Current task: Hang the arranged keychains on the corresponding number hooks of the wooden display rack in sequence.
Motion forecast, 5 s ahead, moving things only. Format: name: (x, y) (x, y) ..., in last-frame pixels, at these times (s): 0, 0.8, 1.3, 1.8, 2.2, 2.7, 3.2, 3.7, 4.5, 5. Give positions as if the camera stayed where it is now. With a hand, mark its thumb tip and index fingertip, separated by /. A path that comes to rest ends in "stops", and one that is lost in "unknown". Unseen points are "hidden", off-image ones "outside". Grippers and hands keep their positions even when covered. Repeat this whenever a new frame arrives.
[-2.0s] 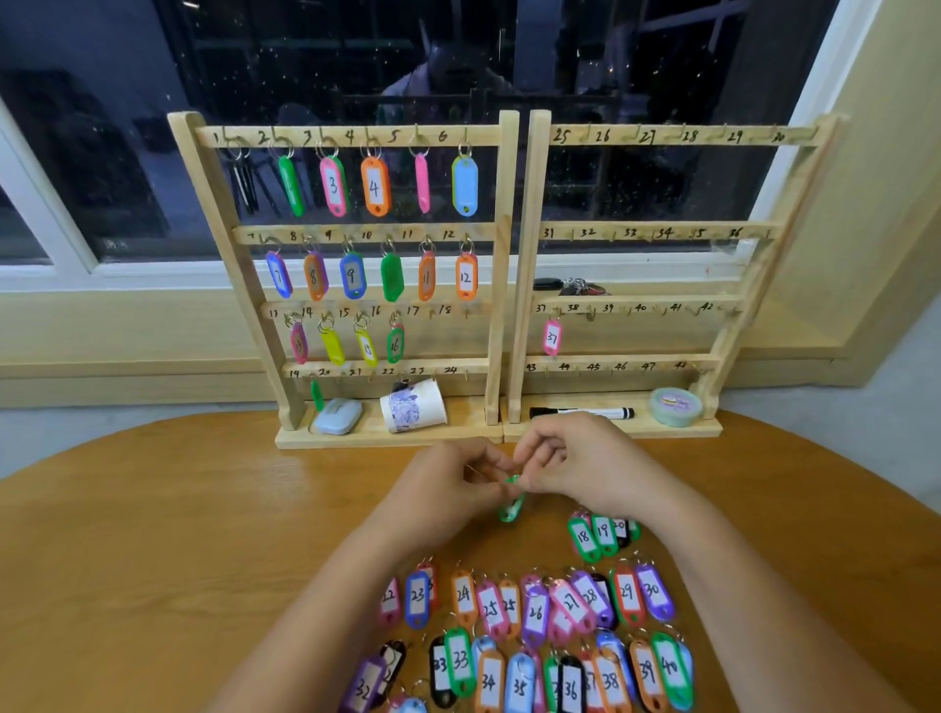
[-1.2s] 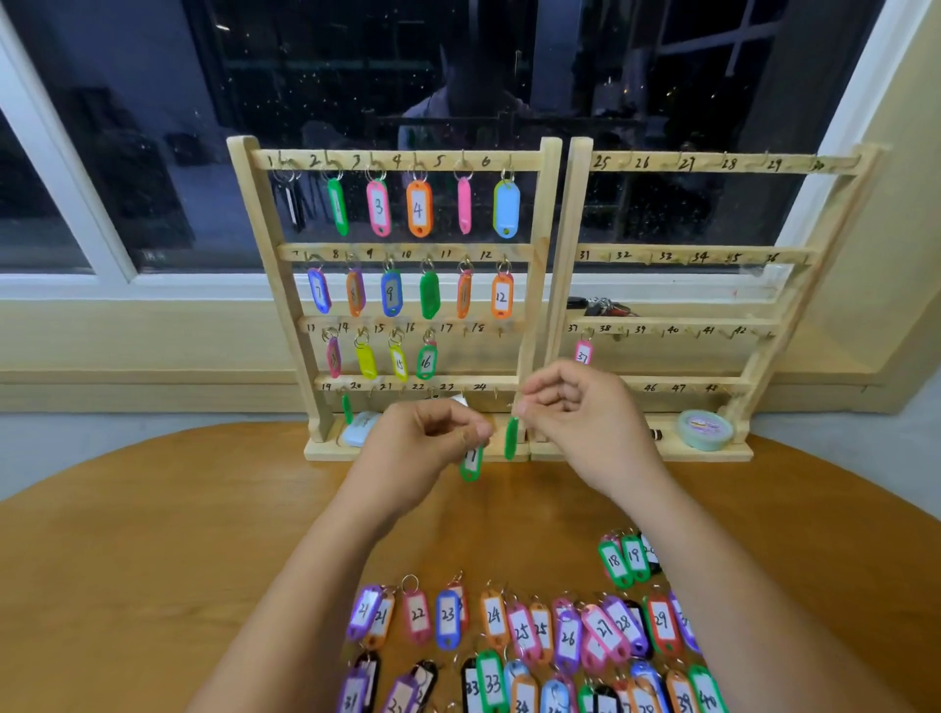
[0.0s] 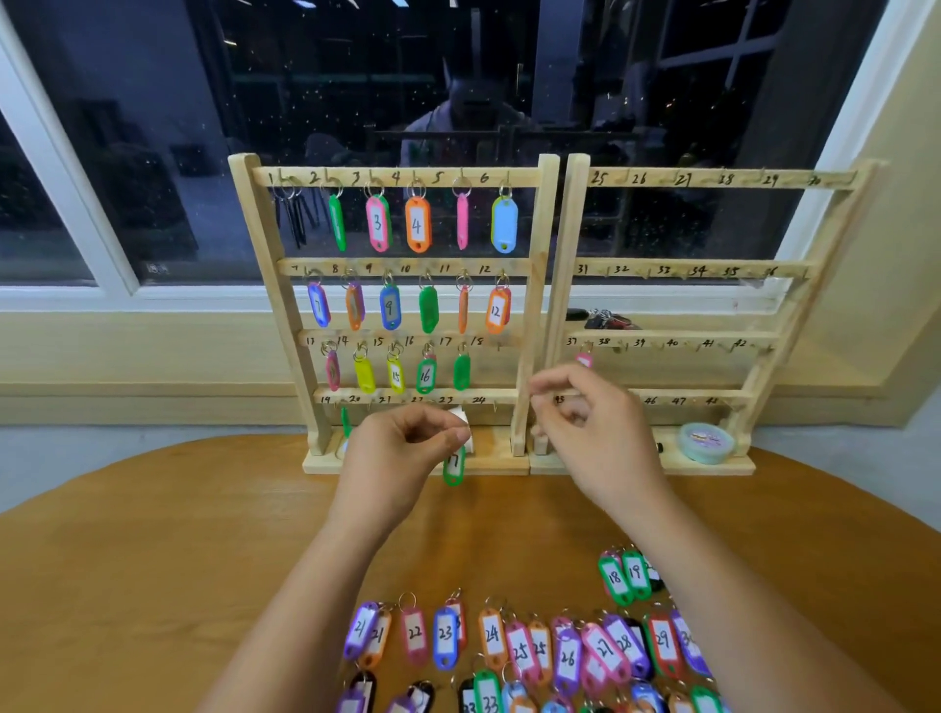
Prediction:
green key tag 17: (454, 465) (458, 370) stops
green key tag 18: (615, 581) (615, 581) (615, 581) (611, 573) (555, 531) (552, 507) (544, 450) (504, 368) (496, 371) (496, 371)
pink key tag 18: hidden hidden hidden hidden hidden hidden (501, 476) (477, 461) (488, 457) (495, 373)
left hand: (464, 430)/(464, 433) (466, 338)/(463, 344) (468, 347)/(455, 339) (532, 480)/(526, 472) (542, 504)/(544, 486) (549, 494)/(545, 486) (506, 450)/(501, 456) (478, 430)/(484, 439) (489, 425)/(492, 431) (498, 339)/(499, 352)
right hand: (539, 400)/(531, 389) (589, 443)/(583, 444) (611, 532)/(599, 519) (607, 553)/(599, 545) (569, 510)/(566, 498) (553, 476)/(557, 462) (548, 427)/(552, 419) (509, 335)/(508, 334) (586, 430)/(580, 433) (625, 450)/(620, 453)

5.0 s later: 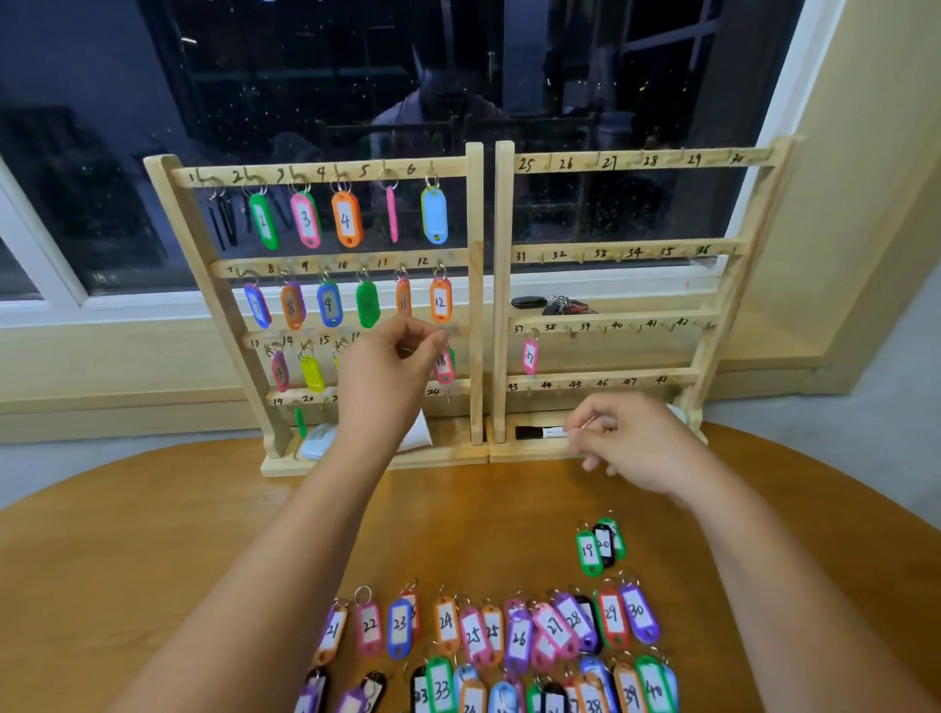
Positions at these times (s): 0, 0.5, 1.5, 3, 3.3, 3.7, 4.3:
green key tag 19: (588, 551) (588, 551) (495, 501) (281, 426) (275, 430) (293, 429) (297, 424)
left hand: (439, 331)/(441, 343) (444, 322)/(434, 343) (268, 435)/(271, 436) (271, 429)/(279, 424) (275, 436)/(275, 431) (291, 444)/(298, 437) (294, 486)/(284, 481)
right hand: (573, 432)/(567, 436) (585, 525)/(572, 502) (495, 485)/(495, 477) (303, 399)/(297, 397) (300, 397)/(288, 396) (300, 390)/(286, 392) (352, 433)/(340, 435)

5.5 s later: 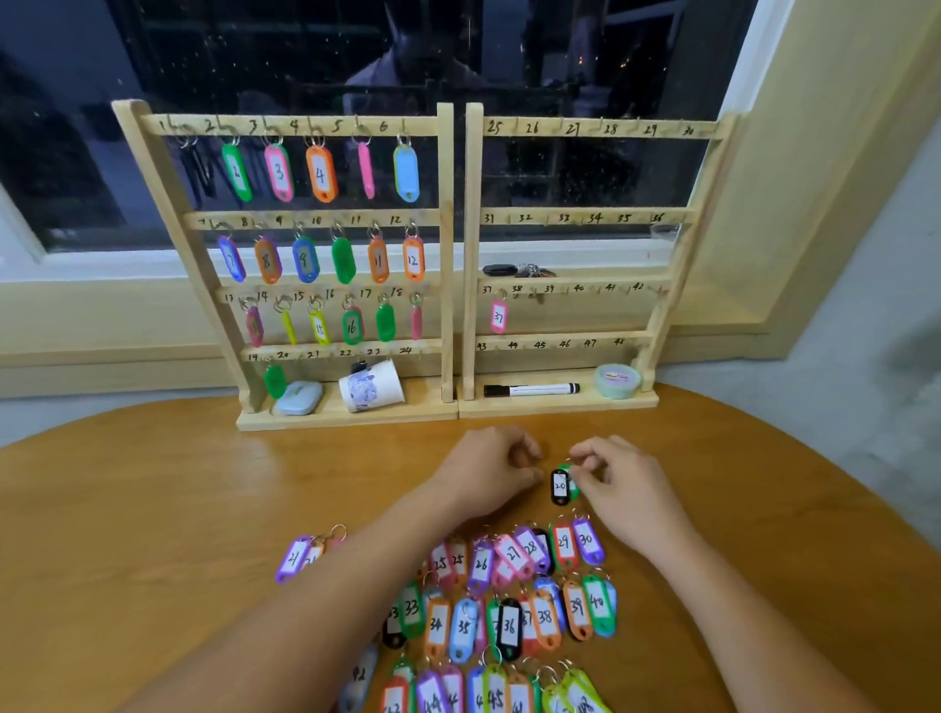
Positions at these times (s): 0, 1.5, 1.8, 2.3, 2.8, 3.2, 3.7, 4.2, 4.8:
black key tag 20: (560, 485) (372, 417) (314, 393) (299, 371) (291, 387) (241, 403) hidden hidden hidden
green key tag 20: (572, 479) (554, 475) (462, 433) (339, 381) (305, 375) stops
left hand: (541, 470)/(539, 455) (357, 402)/(360, 406) (296, 381)/(301, 383) (285, 357)/(291, 353) (290, 362)/(291, 364) (263, 385)/(266, 381) (290, 474)/(289, 472) (302, 549)/(311, 519) (301, 521)/(302, 519)
right hand: (573, 468)/(569, 457) (551, 467)/(548, 467) (479, 428)/(471, 429) (343, 358)/(339, 368) (309, 346)/(302, 363) (307, 355)/(301, 368) (310, 494)/(313, 494) (314, 543)/(322, 528) (320, 512)/(326, 520)

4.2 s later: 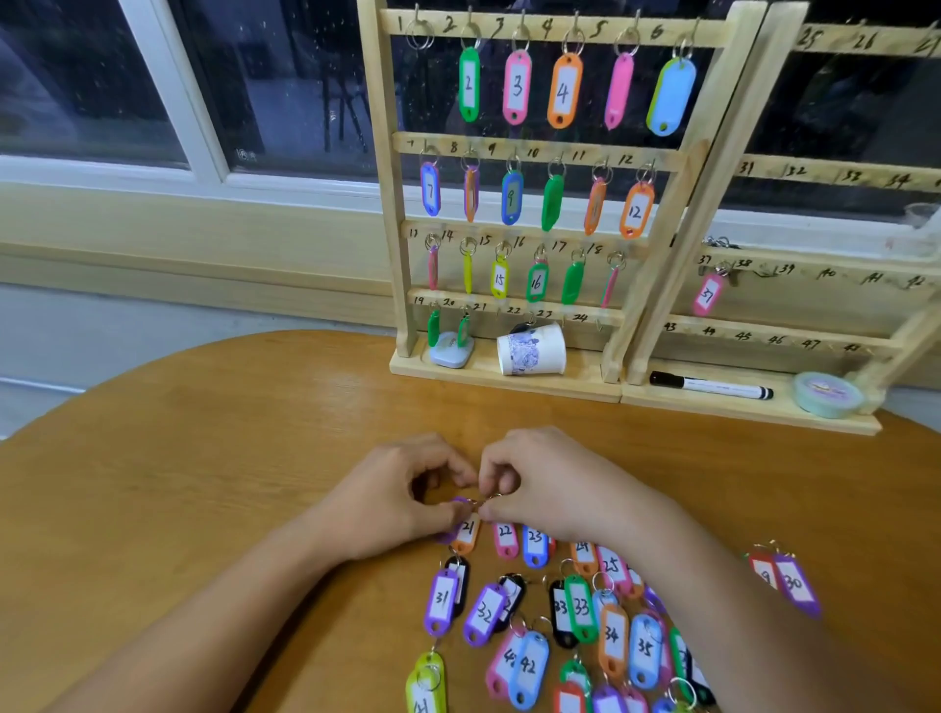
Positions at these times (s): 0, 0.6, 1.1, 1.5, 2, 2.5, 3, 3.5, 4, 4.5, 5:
orange key tag 21: (466, 531) (476, 515) (502, 356) (495, 328) hidden hidden hidden hidden hidden hidden hidden
purple key tag 21: (448, 529) (455, 513) (459, 479) (472, 446) (500, 347) (495, 337) stops
pink key tag 22: (506, 538) (506, 538) (506, 538) (506, 538) (506, 538) (506, 538) (506, 538) (506, 538) (507, 532) (482, 510) (503, 401)
black key tag 22: (519, 328) (519, 328) (519, 328) (519, 328) (519, 328) (519, 328) (519, 328) (519, 328) (526, 342) (529, 350) (530, 351)
left hand: (462, 512)/(474, 483) (464, 483)/(466, 481) (455, 442)/(450, 445) (465, 413)/(457, 418) (489, 316)/(482, 325) (492, 311)/(488, 322) (502, 372)/(496, 375) (509, 518)/(507, 497) (506, 522)/(504, 495) (490, 484)/(492, 473) (495, 380)/(497, 367)
right hand: (478, 509)/(486, 495) (486, 479)/(493, 489) (516, 339)/(513, 354) (506, 305)/(504, 323) (534, 340)/(525, 352) (560, 402)/(557, 410) (538, 445)/(546, 448) (534, 358)/(545, 321) (499, 356)/(518, 331) (526, 361)/(527, 361) (536, 357)/(534, 362)

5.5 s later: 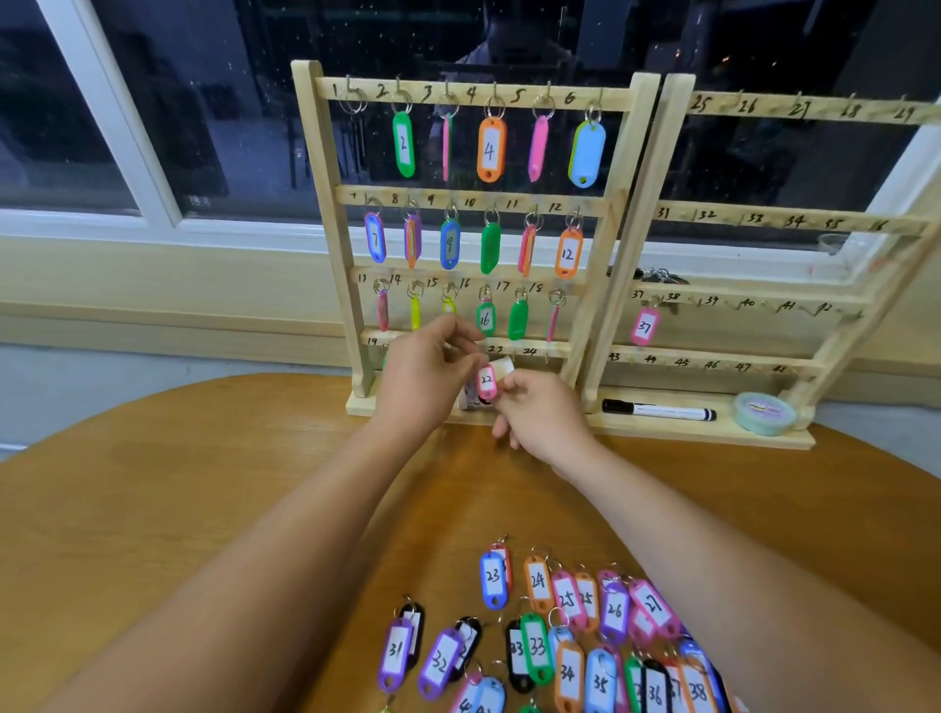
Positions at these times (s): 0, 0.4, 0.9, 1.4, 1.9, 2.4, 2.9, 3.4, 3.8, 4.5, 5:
red key tag 23: (506, 566) (506, 566) (506, 566) (506, 566) (506, 579) (518, 439) (515, 380) (514, 388) stops
blue key tag 23: (494, 579) (494, 579) (494, 579) (494, 579) (491, 583) (483, 532) (475, 518) (496, 428) (520, 379) (502, 462) (508, 459)
left hand: (479, 361)/(476, 343) (483, 353)/(478, 337) (458, 419)/(456, 421) (495, 540)/(489, 528) (500, 561)/(488, 543) (490, 499)/(476, 505) (489, 488)/(479, 490) (499, 405)/(491, 409) (511, 352)/(504, 364) (510, 431)/(497, 428) (501, 436)/(507, 438)
right hand: (498, 391)/(490, 398) (494, 387)/(493, 396) (508, 454)/(512, 461) (507, 544)/(504, 532) (504, 544)/(507, 540) (519, 427)/(523, 437) (526, 350)/(522, 363) (575, 414)/(567, 419) (576, 473)/(570, 473) (573, 480)/(568, 480) (574, 481)/(570, 480)

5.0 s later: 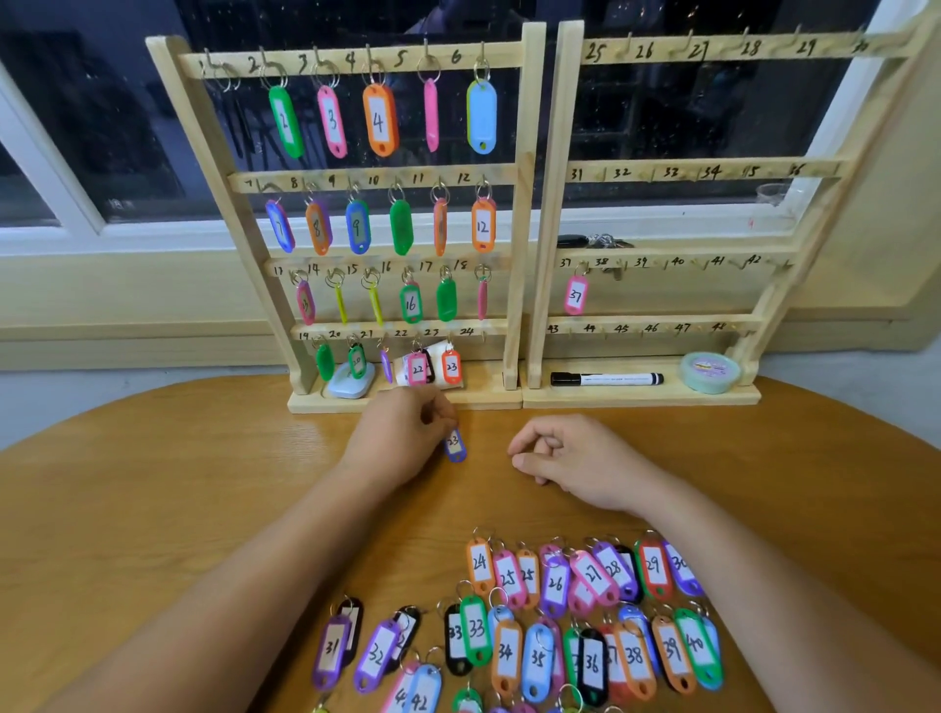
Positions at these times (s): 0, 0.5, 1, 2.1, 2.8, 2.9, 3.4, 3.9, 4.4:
blue key tag 23: (454, 442) (449, 360) (450, 366) (450, 366) (450, 366) (450, 366) (450, 366) hidden hidden
orange key tag 24: (479, 565) (479, 565) (479, 565) (465, 554) (458, 540) (457, 539) (469, 442) (491, 358) (486, 351)
pink and orange key tags 25: (518, 576) (518, 576) (518, 576) (518, 576) (513, 575) (513, 575) (527, 483) (566, 463) (564, 413)
left hand: (446, 420)/(450, 421) (442, 335)/(436, 329) (450, 388)/(439, 387) (476, 522)/(468, 522) (468, 505)/(460, 508) (467, 506)/(459, 508) (470, 415)/(466, 425) (478, 333)/(476, 344) (473, 349)/(470, 352)
right hand: (516, 458)/(513, 457) (516, 457)/(512, 456) (508, 473)/(510, 474) (497, 534)/(497, 532) (514, 543)/(510, 543) (517, 541)/(511, 542) (537, 460)/(538, 455) (561, 442)/(563, 435) (565, 389)/(563, 385)

